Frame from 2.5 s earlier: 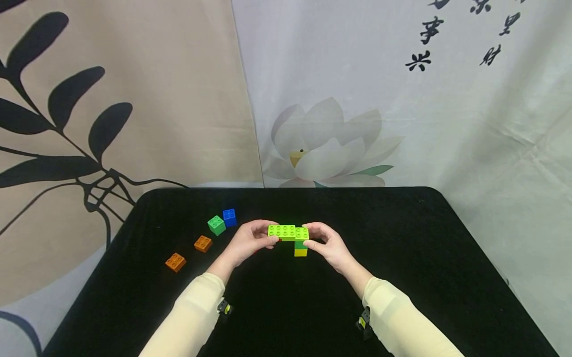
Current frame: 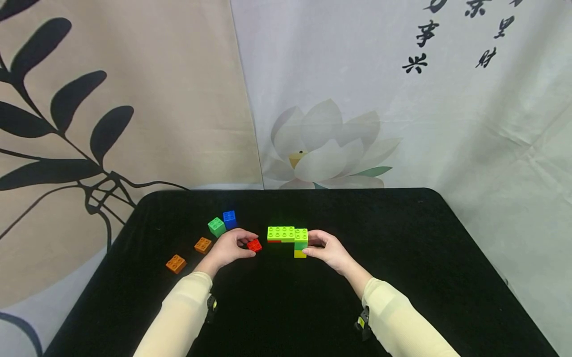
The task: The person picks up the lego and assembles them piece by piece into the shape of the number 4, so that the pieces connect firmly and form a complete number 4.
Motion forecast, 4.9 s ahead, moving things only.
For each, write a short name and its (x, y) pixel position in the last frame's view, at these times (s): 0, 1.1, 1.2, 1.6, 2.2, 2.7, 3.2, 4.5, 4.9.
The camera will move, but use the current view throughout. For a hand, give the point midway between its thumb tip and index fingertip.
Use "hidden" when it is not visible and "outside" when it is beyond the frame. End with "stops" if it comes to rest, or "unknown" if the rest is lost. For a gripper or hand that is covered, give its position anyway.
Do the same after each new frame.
red square lego plate: (255, 246) (255, 221) (259, 217) (282, 219) (301, 228) (302, 230) stops
left hand: (251, 245) (250, 221) (255, 217) (277, 218) (297, 227) (298, 229) stops

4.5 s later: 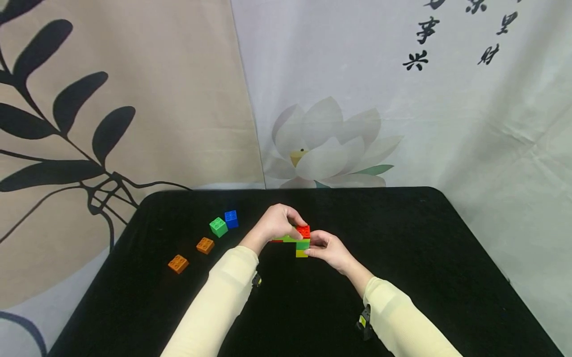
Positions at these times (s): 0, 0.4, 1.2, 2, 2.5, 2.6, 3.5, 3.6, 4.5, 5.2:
green square lego brick: (218, 227) (218, 227) (218, 227) (218, 227) (218, 227) (218, 227) (219, 226) (219, 224) (272, 211) (304, 220)
left hand: (299, 231) (299, 232) (284, 219) (234, 213) (211, 213) (212, 215) (212, 223) (211, 222) (266, 208) (300, 218)

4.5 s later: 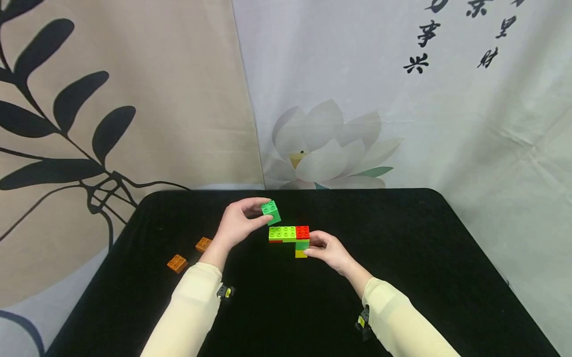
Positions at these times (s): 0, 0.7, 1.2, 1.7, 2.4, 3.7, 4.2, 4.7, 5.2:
green square lego brick: (271, 212) (303, 222) (303, 224) stops
left hand: (265, 209) (298, 219) (299, 221) (300, 222) (300, 222) (300, 225) (299, 225) (299, 223) (267, 208)

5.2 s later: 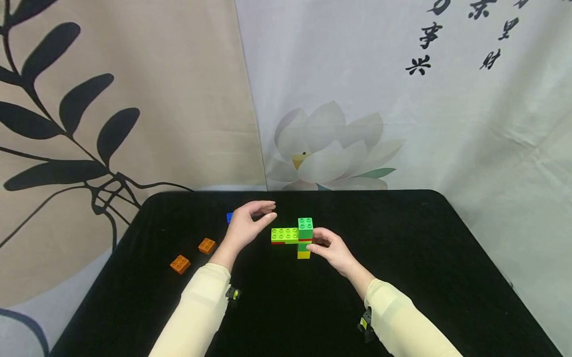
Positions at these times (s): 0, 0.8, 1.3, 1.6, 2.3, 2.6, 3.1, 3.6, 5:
blue square lego brick: (230, 217) (230, 217) (230, 217) (233, 219) (243, 221) (254, 218) (275, 222) (279, 226) (279, 228)
left hand: (269, 209) (229, 210) (226, 215) (228, 216) (236, 216) (247, 213) (267, 217) (272, 223) (273, 222)

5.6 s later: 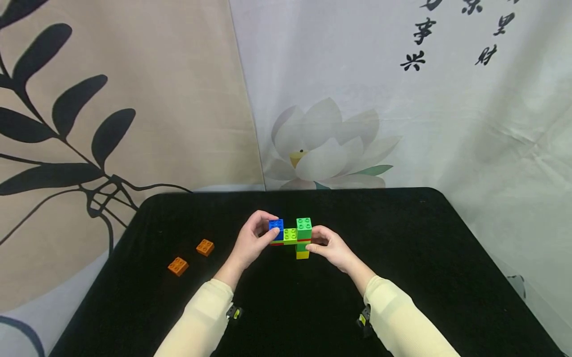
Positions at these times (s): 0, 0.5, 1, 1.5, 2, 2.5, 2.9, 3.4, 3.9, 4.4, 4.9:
orange square lego plate: (178, 266) (178, 266) (178, 266) (178, 266) (178, 266) (178, 266) (178, 266) (178, 266) (179, 266) (182, 261) (218, 239)
left hand: (271, 223) (271, 224) (259, 226) (222, 228) (187, 239) (175, 255) (173, 261) (174, 262) (174, 264) (176, 259) (213, 240)

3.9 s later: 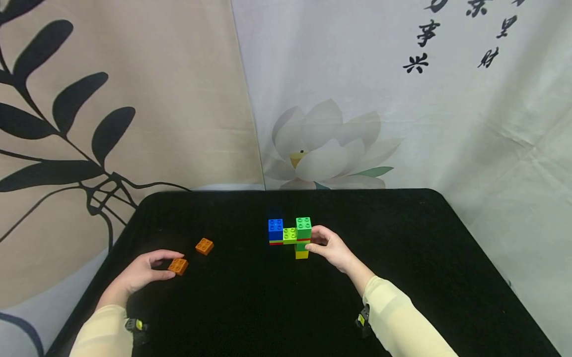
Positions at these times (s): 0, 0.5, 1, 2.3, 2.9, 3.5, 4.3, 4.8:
orange square lego plate: (178, 266) (181, 260) (217, 239) (304, 217) stops
left hand: (173, 263) (175, 258) (212, 240) (299, 217) (299, 219) (301, 219) (301, 219) (269, 212)

